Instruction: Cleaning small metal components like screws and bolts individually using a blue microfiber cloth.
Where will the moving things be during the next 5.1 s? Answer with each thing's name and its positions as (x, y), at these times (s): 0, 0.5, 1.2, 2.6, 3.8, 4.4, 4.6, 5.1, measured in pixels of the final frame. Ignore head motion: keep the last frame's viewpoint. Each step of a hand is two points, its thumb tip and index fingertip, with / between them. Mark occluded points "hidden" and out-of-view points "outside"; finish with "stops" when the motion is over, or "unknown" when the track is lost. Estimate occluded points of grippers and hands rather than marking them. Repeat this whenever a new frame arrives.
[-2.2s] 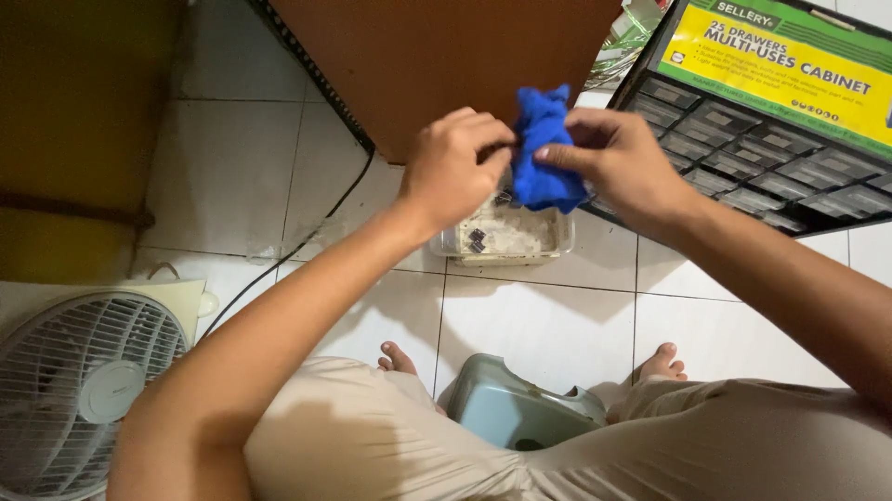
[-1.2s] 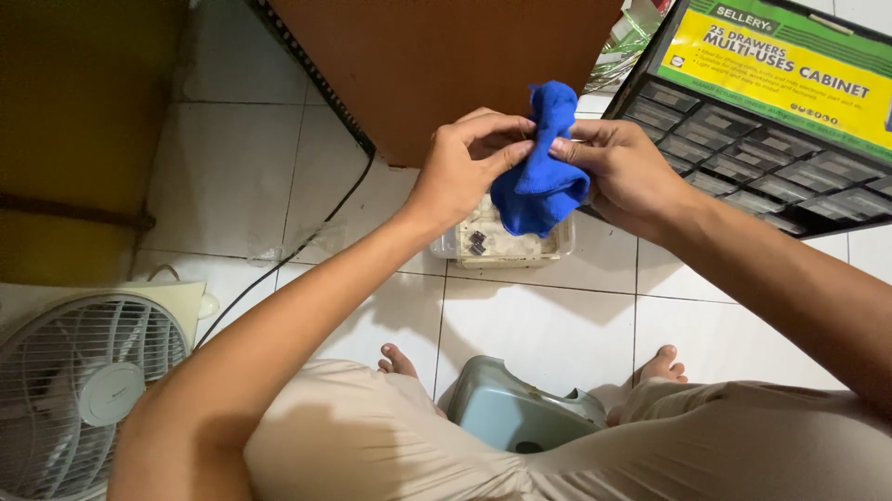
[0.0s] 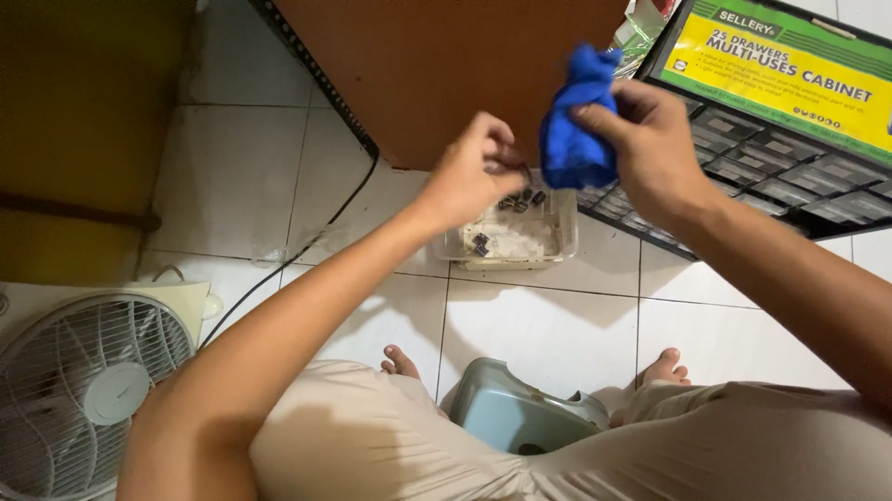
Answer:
blue microfiber cloth: (580, 125) (551, 147) (549, 154) (546, 155) (552, 159) (573, 170) stops
small dark capacitor with wire leads: (521, 170) (519, 156) hidden (521, 139) hidden hidden hidden hidden
left hand: (527, 179)/(510, 144) (518, 136)/(516, 128) (521, 142)/(524, 124) (521, 138)/(520, 127) (524, 156)/(522, 136) (501, 198)/(508, 191) (496, 205)/(500, 201) (519, 223)/(523, 207)
right hand: (574, 111)/(574, 104) (521, 146)/(529, 135) (519, 158)/(526, 134) (525, 158)/(534, 148) (529, 158)/(536, 145) (561, 166)/(564, 150) stops

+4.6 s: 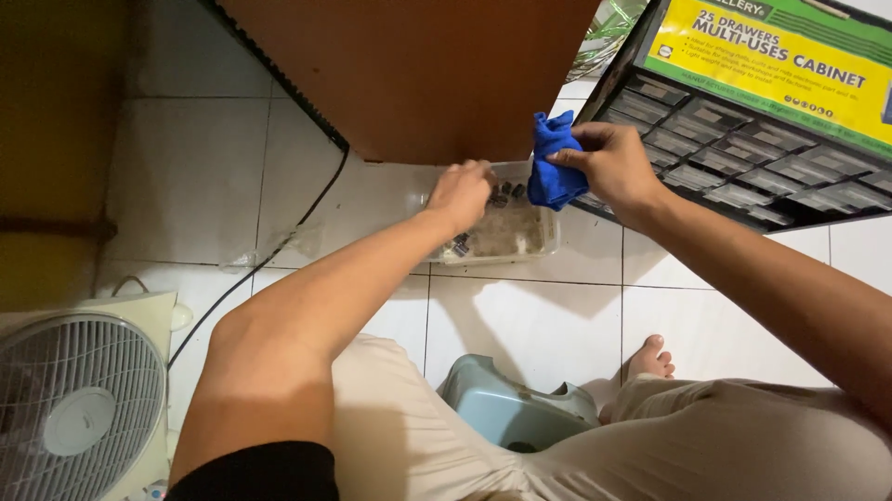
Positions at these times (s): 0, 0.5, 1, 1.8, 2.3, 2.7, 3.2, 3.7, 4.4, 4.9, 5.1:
blue microfiber cloth: (555, 163) (553, 164) (553, 163) (549, 166) (549, 165) (535, 176) (532, 178) (510, 161) (523, 144) (528, 174) (518, 186)
left hand: (473, 199)/(477, 194) (498, 218)/(501, 200) (485, 208)/(481, 196) (467, 204)/(468, 204) (471, 211)/(464, 205) (461, 247)/(454, 241) (469, 233)/(453, 233) (498, 156)/(488, 139) (500, 160)/(496, 142) (493, 173)/(502, 169) (481, 178)/(493, 180)
right hand: (541, 158)/(545, 140) (543, 161)/(545, 144) (541, 161)/(543, 144) (540, 165)/(541, 147) (539, 164)/(541, 144) (529, 174)/(527, 159) (527, 177)/(523, 164) (486, 178)/(487, 144) (506, 148)/(508, 130) (507, 182)/(519, 160) (500, 187)/(510, 169)

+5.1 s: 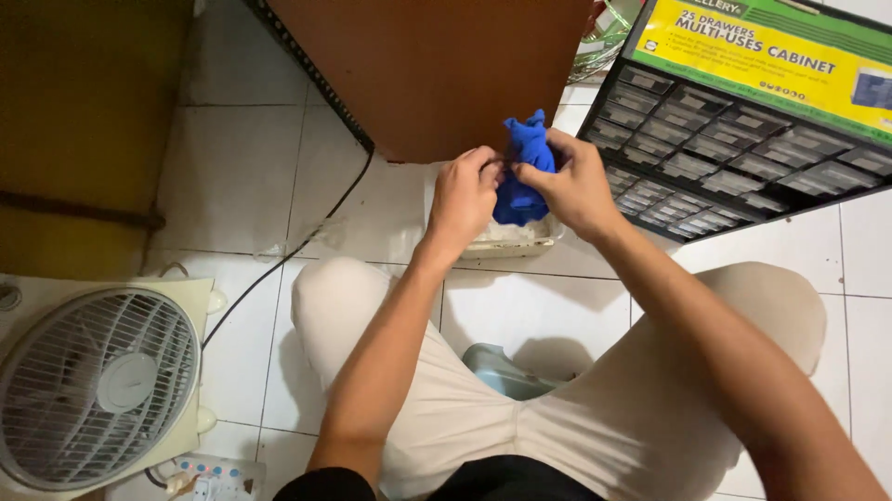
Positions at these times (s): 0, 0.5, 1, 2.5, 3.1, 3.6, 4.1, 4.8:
blue microfiber cloth: (525, 170) (518, 165) (512, 170) (518, 166) (527, 167) (517, 167) (523, 159) (520, 141)
small dark capacitor with wire leads: hidden hidden (517, 148) (494, 165) (503, 174) (492, 171) (473, 168) (498, 181)
left hand: (492, 163)/(503, 166) (489, 158)/(496, 166) (486, 153)/(492, 126) (472, 150)/(482, 153) (484, 158)/(498, 156) (473, 156)/(487, 154) (449, 149)/(464, 148) (480, 160)/(495, 161)
right hand: (509, 170)/(518, 154) (512, 164)/(519, 150) (520, 153)/(518, 153) (527, 167)/(520, 147) (545, 158)/(540, 146) (531, 158)/(527, 153) (546, 152)/(548, 149) (543, 169)/(549, 105)

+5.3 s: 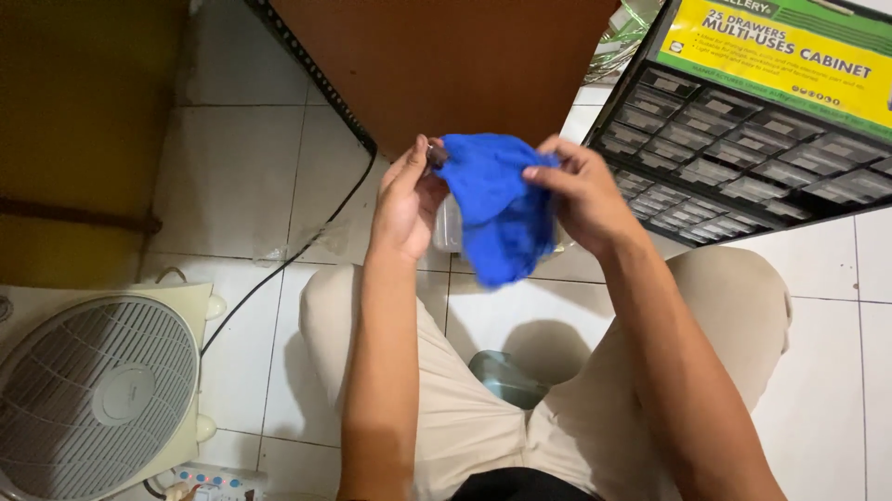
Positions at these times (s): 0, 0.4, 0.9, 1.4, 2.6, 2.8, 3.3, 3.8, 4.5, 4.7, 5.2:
blue microfiber cloth: (499, 203) (526, 154) (497, 188) (500, 176) (501, 186) (511, 181) (515, 189) (516, 196) (543, 165) (521, 174) (528, 174)
small dark capacitor with wire leads: (436, 156) (483, 161) hidden hidden (499, 157) (497, 156) hidden hidden (500, 164) stops
left hand: (422, 139)/(441, 143) (467, 151)/(479, 149) (494, 161)/(489, 153) (491, 161)/(487, 158) (496, 164)/(493, 148) (494, 164)/(496, 147) (494, 171)/(495, 154) (502, 176)/(504, 163) (498, 171)/(498, 147) (497, 172)/(500, 148) (498, 176)/(499, 154)
right hand: (522, 179)/(533, 167) (566, 157)/(574, 102) (498, 179)/(503, 152) (490, 186)/(497, 151) (503, 171)/(497, 175) (503, 168)/(505, 158) (513, 171)/(513, 155) (512, 177)/(517, 168) (563, 134)/(553, 125) (531, 152)/(528, 146) (546, 148)/(536, 147)

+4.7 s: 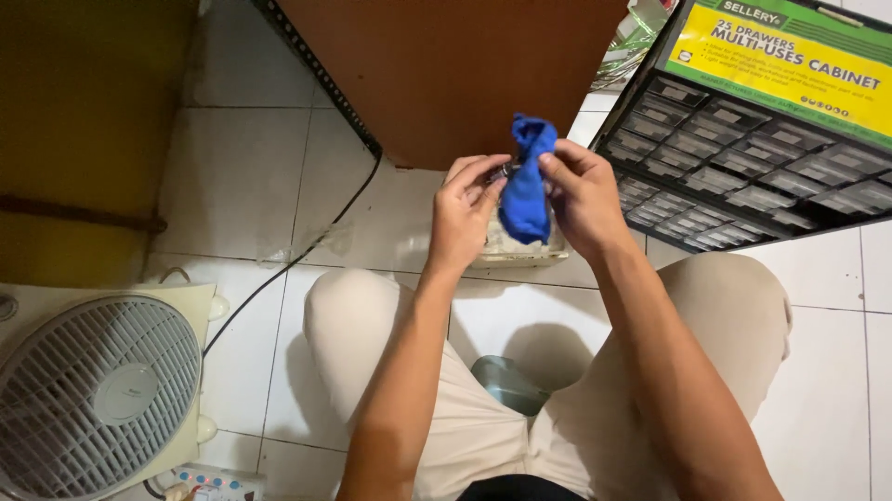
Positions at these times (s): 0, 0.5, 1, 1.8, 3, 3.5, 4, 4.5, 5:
blue microfiber cloth: (527, 181) (533, 180) (507, 186) (511, 199) (525, 208) (509, 209) (517, 214) (511, 221) (513, 211)
left hand: (503, 179)/(506, 155) (504, 182)/(505, 161) (503, 173)/(491, 153) (502, 176)/(502, 168) (507, 185)/(503, 171) (493, 190)/(500, 176) (492, 189)/(499, 173) (488, 188)/(502, 178) (499, 176)/(502, 162)
right hand: (537, 159)/(534, 153) (552, 156)/(542, 155) (502, 183)/(501, 160) (514, 177)/(515, 164) (524, 179)/(518, 168) (501, 191)/(505, 177) (507, 180)/(512, 175) (503, 183)/(503, 181) (507, 175)/(510, 165)

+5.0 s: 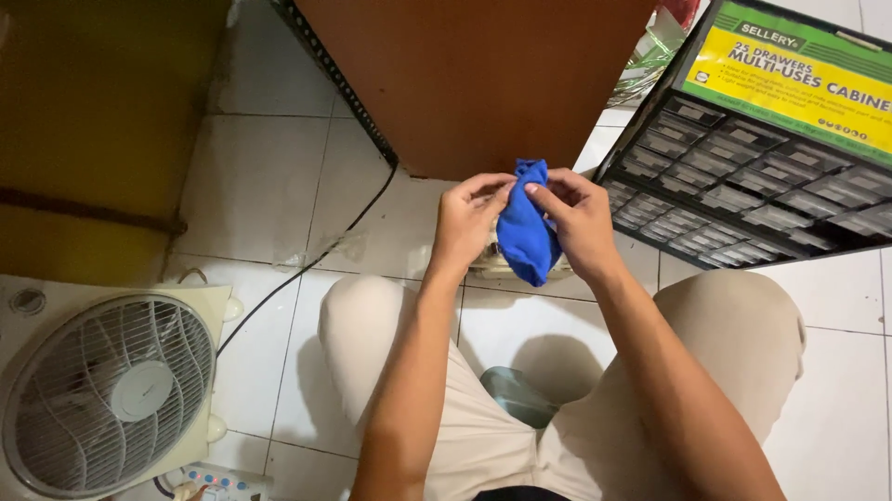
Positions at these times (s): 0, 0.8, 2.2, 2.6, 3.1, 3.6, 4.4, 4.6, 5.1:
blue microfiber cloth: (527, 224) (517, 227) (517, 207) (537, 223) (527, 222) (518, 213) (529, 209) (531, 191) (522, 213)
left hand: (514, 189)/(517, 175) (507, 188)/(491, 183) (505, 196)/(484, 196) (509, 193)/(479, 197) (510, 188)/(479, 203) (509, 198)/(490, 207) (517, 195)/(498, 208) (507, 186)/(493, 186) (507, 203)/(511, 184)
right hand: (522, 188)/(526, 179) (519, 193)/(521, 185) (516, 208)/(519, 188) (531, 195)/(531, 183) (532, 190)/(528, 183) (510, 210)/(514, 187) (532, 193)/(535, 187) (526, 201)/(531, 186) (517, 205)/(523, 192)

